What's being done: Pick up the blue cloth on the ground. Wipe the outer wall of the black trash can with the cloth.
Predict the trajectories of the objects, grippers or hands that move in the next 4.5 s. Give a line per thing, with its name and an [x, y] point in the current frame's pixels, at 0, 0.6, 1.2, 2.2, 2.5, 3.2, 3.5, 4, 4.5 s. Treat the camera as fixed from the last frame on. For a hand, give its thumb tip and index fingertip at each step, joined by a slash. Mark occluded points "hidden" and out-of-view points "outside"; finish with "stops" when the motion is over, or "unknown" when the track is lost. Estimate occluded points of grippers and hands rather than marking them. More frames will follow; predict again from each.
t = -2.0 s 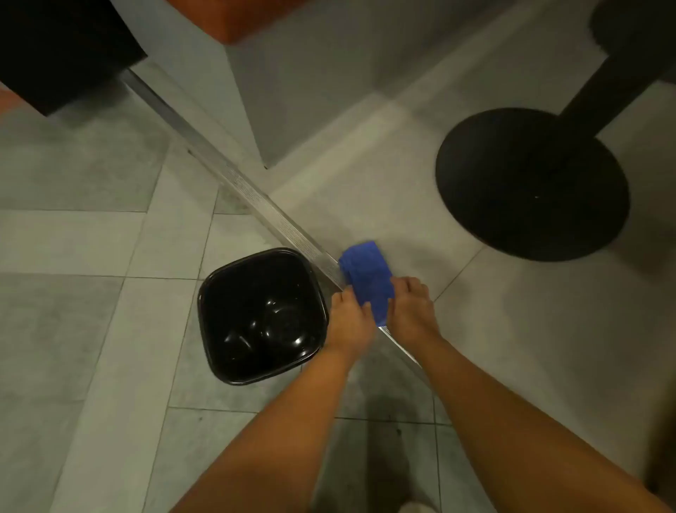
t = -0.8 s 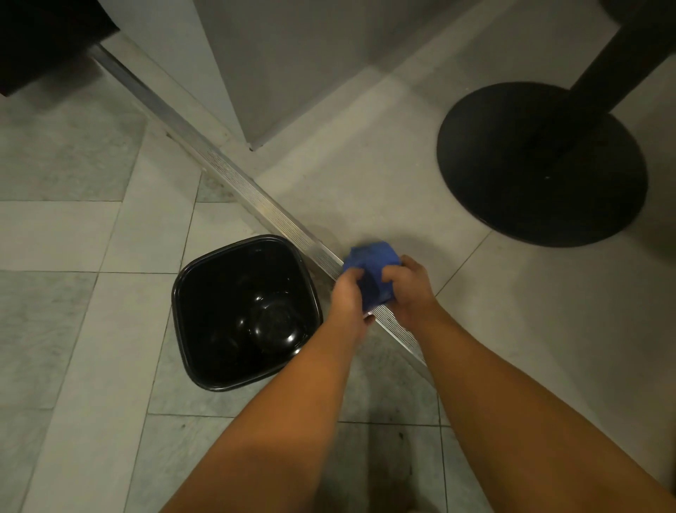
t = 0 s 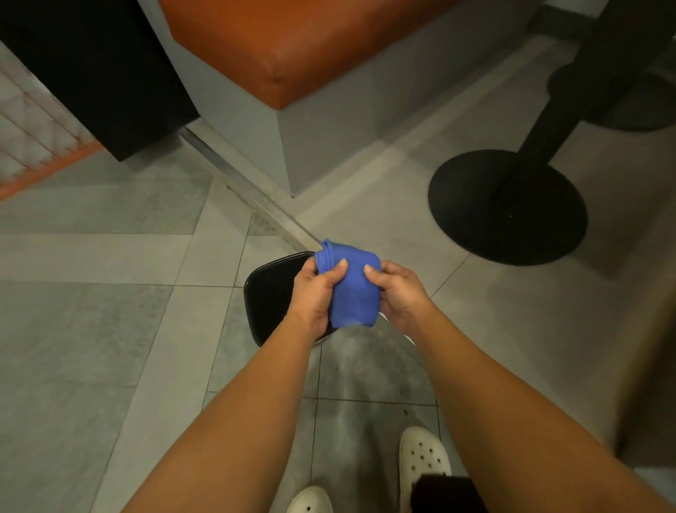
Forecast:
blue cloth: [352, 286] [367, 296] [393, 300] [367, 314] [361, 324] [321, 312] [331, 322] [325, 313] [331, 314]
black trash can: [281, 298] [281, 298] [293, 300] [272, 314] [285, 320] [282, 315] stops
left hand: [349, 263]/[344, 257] [353, 273]/[348, 267] [341, 278]/[322, 281] [292, 286]/[281, 282] [284, 299]/[257, 280] [286, 292]/[270, 270] [290, 291]/[281, 265] [285, 293]/[278, 268] [289, 289]/[275, 268]
right hand: [363, 269]/[360, 270] [365, 273]/[363, 274] [402, 299]/[398, 277] [375, 311]/[370, 291] [376, 305]/[389, 312] [321, 338]/[322, 304] [328, 340]/[333, 313] [323, 333]/[328, 304] [330, 333]/[334, 302]

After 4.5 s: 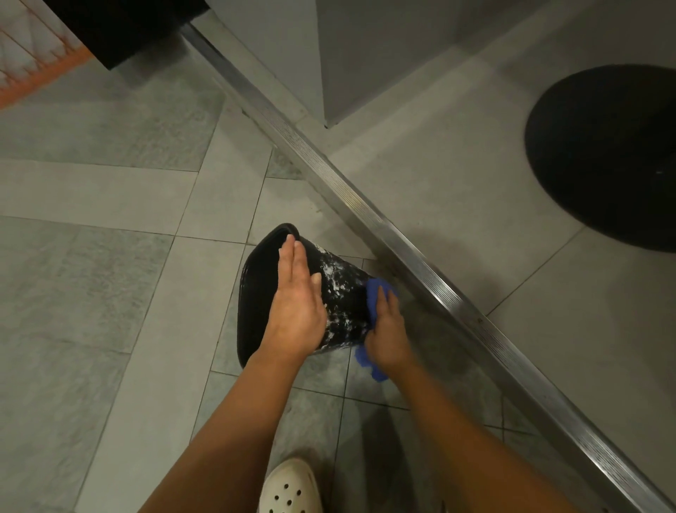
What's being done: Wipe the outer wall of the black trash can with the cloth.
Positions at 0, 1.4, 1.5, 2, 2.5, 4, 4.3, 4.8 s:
blue cloth: [375, 301] [377, 304] [365, 311] [355, 307] [354, 304] [348, 299] [344, 282] [352, 293]
left hand: [319, 270]/[299, 234] [313, 267]/[307, 230] [312, 265]/[307, 229] [304, 262]/[299, 228] [306, 261]/[302, 226] [303, 263]/[301, 230] [308, 257]/[305, 226] [303, 257]/[302, 226]
right hand: [370, 327]/[379, 284] [378, 331]/[382, 290] [367, 339]/[368, 293] [362, 331]/[359, 289] [354, 328]/[356, 294] [335, 307]/[344, 300] [330, 294]/[332, 273] [352, 322]/[352, 283]

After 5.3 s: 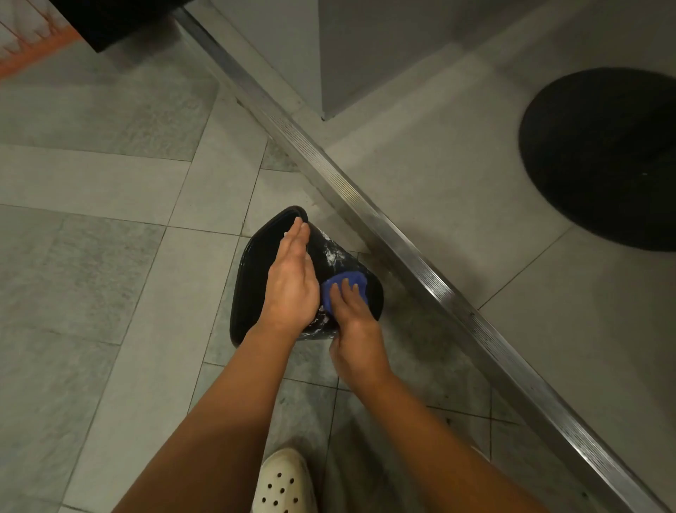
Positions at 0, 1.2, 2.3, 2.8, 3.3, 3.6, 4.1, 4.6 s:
blue cloth: [341, 289] [344, 278] [341, 283] [349, 286] [335, 272] [334, 283] [342, 284] [336, 276]
right hand: [340, 321]/[335, 279] [347, 299]/[344, 264] [343, 308]/[341, 271] [346, 315]/[348, 269] [328, 304]/[326, 258] [335, 318]/[333, 267] [337, 312]/[341, 263] [338, 304]/[328, 265]

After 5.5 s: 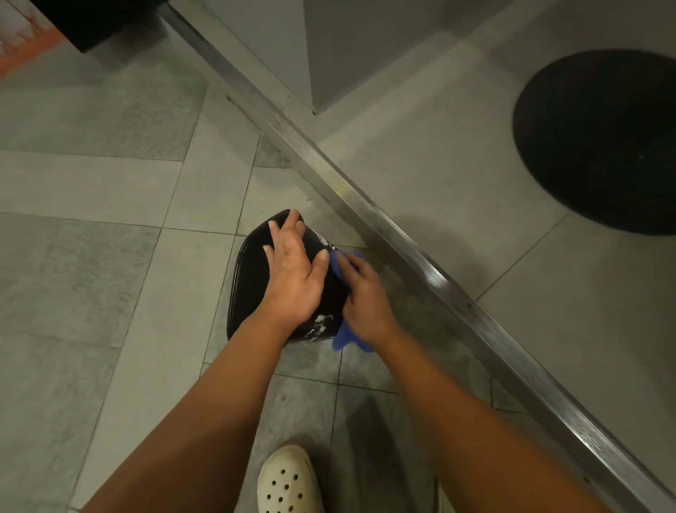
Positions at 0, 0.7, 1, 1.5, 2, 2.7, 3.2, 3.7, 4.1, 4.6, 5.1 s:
blue cloth: [342, 270] [330, 273] [336, 280] [334, 269] [351, 278] [346, 274] [362, 316] [364, 319] [363, 315] [367, 320] [362, 314]
black trash can: [299, 281] [299, 290] [299, 286] [298, 287] [297, 286] [296, 288] [295, 291] [293, 297] [291, 313] stops
left hand: [322, 251]/[292, 208] [282, 249]/[278, 229] [297, 242]/[295, 224] [298, 243]/[289, 222] [293, 246]/[289, 224] [293, 253]/[291, 228] [294, 258]/[289, 233] [292, 266]/[284, 242] [286, 246]/[274, 245] [291, 265]/[269, 243] [297, 267]/[275, 241]
right hand: [349, 293]/[338, 253] [337, 299]/[330, 259] [339, 308]/[333, 264] [345, 295]/[333, 254] [358, 306]/[353, 262] [355, 296]/[351, 257] [364, 302]/[363, 266] [369, 308]/[366, 273] [367, 328]/[362, 297] [364, 342]/[367, 305] [361, 336]/[363, 298]

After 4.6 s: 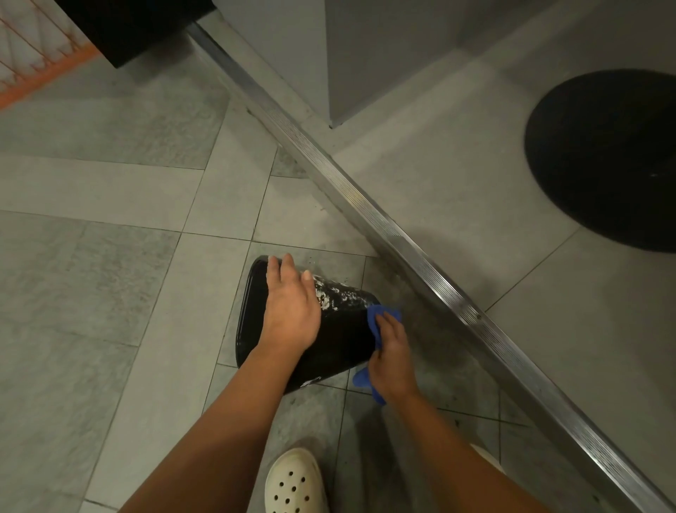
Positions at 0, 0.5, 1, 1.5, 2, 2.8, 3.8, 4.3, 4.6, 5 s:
blue cloth: [377, 327] [373, 321] [379, 327] [374, 325] [362, 322] [361, 321] [382, 334] [377, 336] [392, 346] [384, 339]
left hand: [307, 271]/[286, 250] [313, 273]/[292, 248] [315, 276]/[298, 253] [309, 274]/[294, 256] [308, 273]/[292, 253] [306, 273]/[290, 251] [308, 288]/[295, 258] [338, 281]/[329, 266] [368, 297]/[350, 258] [337, 284]/[321, 253]
right hand: [374, 348]/[378, 312] [371, 342]/[374, 306] [380, 345]/[383, 307] [370, 348]/[372, 310] [365, 340]/[365, 300] [358, 343]/[360, 303] [382, 353]/[388, 316] [371, 362]/[378, 321] [382, 364]/[389, 327] [380, 364]/[385, 323]

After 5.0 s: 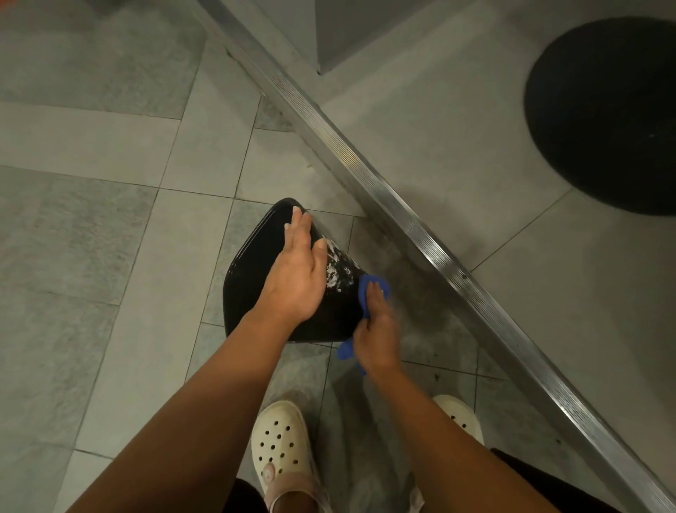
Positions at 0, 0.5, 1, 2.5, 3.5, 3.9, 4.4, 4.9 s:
blue cloth: [369, 296] [355, 290] [339, 280] [333, 272] [348, 280] [346, 272] [333, 275] [333, 264]
left hand: [321, 238]/[305, 205] [310, 237]/[290, 207] [300, 242]/[282, 215] [295, 240]/[278, 212] [298, 235]/[296, 211] [305, 240]/[307, 216] [301, 238]/[302, 217] [301, 235]/[297, 213]
right hand: [364, 320]/[370, 281] [350, 315]/[356, 274] [343, 305]/[337, 272] [338, 293]/[340, 248] [345, 306]/[352, 263] [343, 299]/[349, 255] [329, 305]/[330, 261] [338, 289]/[336, 248]

